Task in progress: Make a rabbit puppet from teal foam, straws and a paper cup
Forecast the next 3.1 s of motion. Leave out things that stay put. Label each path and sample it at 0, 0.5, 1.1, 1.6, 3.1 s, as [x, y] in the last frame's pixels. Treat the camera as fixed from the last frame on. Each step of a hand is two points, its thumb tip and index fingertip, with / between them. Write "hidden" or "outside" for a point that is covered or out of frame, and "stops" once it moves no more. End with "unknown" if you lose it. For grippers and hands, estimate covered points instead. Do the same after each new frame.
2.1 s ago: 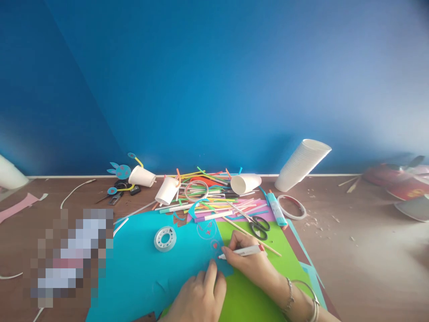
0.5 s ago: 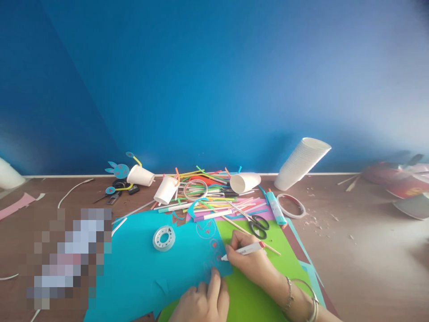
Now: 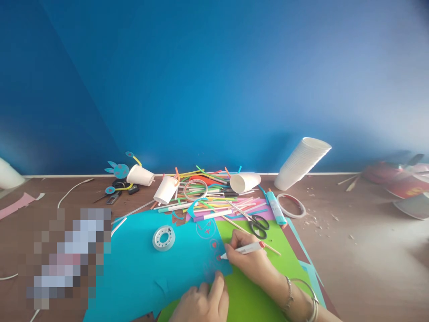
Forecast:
left hand: [212, 294]/[217, 285] [213, 295]/[219, 283] [214, 293]/[219, 283] [218, 295]/[221, 283] [213, 215]/[223, 231]
right hand: [227, 247]/[237, 253] [226, 246]/[236, 252] [224, 245]/[234, 251] [223, 245]/[233, 251] [222, 237]/[235, 249]

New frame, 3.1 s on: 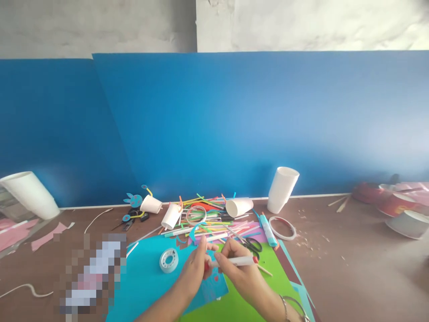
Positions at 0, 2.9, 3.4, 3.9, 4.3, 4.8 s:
white marker with red tip: [235, 262] [247, 234] stops
black-handled scissors: [249, 244] [234, 245] [238, 244] [230, 246] [235, 235] [242, 221]
large teal foam sheet: [158, 282] hidden hidden hidden [200, 276] [209, 263]
right hand: [214, 252]/[225, 264] [236, 249]/[229, 246] [238, 251]/[234, 250] [234, 256]/[226, 244] [234, 242]/[230, 231] [240, 227]/[238, 219]

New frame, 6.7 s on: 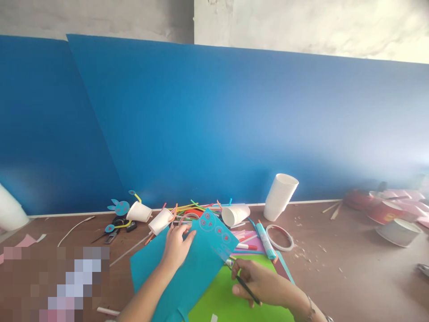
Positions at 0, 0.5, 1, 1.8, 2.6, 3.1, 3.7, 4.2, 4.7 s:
black-handled scissors: [240, 280] [239, 278] [237, 275] [233, 272] [231, 270] [231, 270] [232, 267] [236, 264] [241, 265]
left hand: [194, 230]/[192, 228] [193, 230]/[192, 227] [194, 230]/[193, 227] [194, 230]/[194, 228] [195, 231]/[194, 230] [197, 231]/[195, 230] [197, 230]/[196, 230] [197, 231]/[195, 230] [200, 237]/[198, 239]
right hand: [233, 291]/[236, 282] [235, 287]/[236, 281] [232, 284]/[232, 275] [224, 278]/[225, 273] [223, 273]/[220, 272] [217, 269]/[214, 261] [221, 267]/[220, 265] [229, 273]/[225, 258] [237, 277]/[229, 254]

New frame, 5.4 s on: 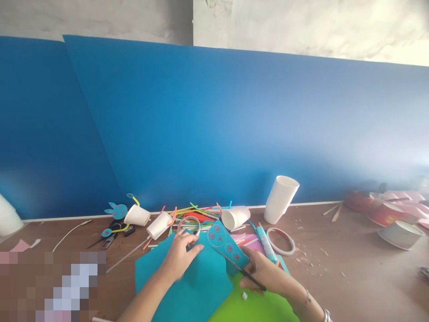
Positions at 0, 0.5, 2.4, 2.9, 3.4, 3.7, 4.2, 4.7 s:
black-handled scissors: [244, 273] [245, 271] [236, 273] [234, 273] [234, 274] [234, 277] [229, 273] [237, 263]
large teal foam sheet: [190, 284] [189, 284] [191, 288] [191, 288] [192, 287] [193, 286] [190, 288] [185, 294]
left hand: [202, 245]/[200, 247] [202, 244]/[201, 242] [207, 248]/[204, 251] [207, 249]/[201, 256] [209, 252]/[202, 261] [209, 254]/[205, 258] [208, 259]/[202, 263] [211, 263]/[212, 262]
right hand: [242, 285]/[234, 260] [247, 286]/[239, 252] [237, 284]/[236, 286] [228, 282]/[224, 284] [225, 282]/[215, 278] [224, 282]/[214, 276] [223, 283]/[216, 283] [239, 271]/[236, 255]

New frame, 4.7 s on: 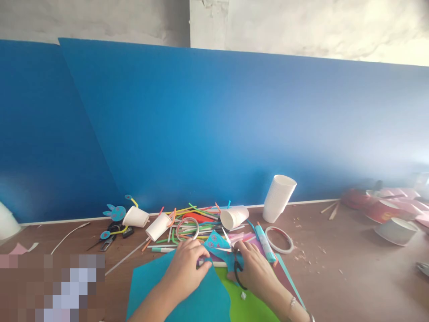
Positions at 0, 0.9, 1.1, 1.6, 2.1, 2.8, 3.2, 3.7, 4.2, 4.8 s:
black-handled scissors: [236, 262] [235, 240] [220, 252] [219, 255] [220, 255] [216, 259] stops
small teal foam piece with rabbit drawings: [220, 245] [194, 219] [193, 214] [201, 219] [199, 220] [200, 218] [202, 219] [208, 215] [208, 217] [212, 219]
left hand: [210, 263]/[211, 262] [201, 228]/[198, 230] [195, 225]/[191, 227] [205, 232]/[199, 234] [205, 233]/[199, 237] [201, 229]/[196, 229] [204, 231]/[199, 230] [208, 236]/[202, 224] [207, 236]/[202, 221] [210, 239]/[207, 224]
right hand: [238, 270]/[235, 254] [224, 241]/[225, 238] [212, 267]/[209, 259] [212, 266]/[209, 259] [212, 261]/[210, 259] [211, 272]/[207, 266] [209, 272]/[206, 267] [210, 267]/[209, 267] stops

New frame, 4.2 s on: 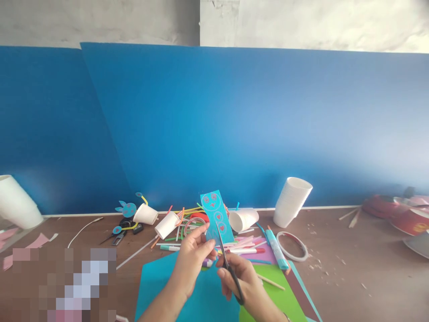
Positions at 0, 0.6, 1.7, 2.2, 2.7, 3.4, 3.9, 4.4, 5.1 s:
small teal foam piece with rabbit drawings: [217, 218] [221, 221] [221, 237] stops
left hand: [216, 239]/[210, 223] [219, 242]/[216, 225] [214, 255]/[215, 241] [217, 241]/[216, 244] [219, 243]/[217, 246] [219, 244]/[218, 247] [218, 242]/[216, 246] stops
right hand: [217, 269]/[216, 268] [217, 268]/[217, 269] [220, 276]/[226, 280] [220, 271]/[216, 269] [219, 274]/[215, 270] [219, 273]/[217, 272] stops

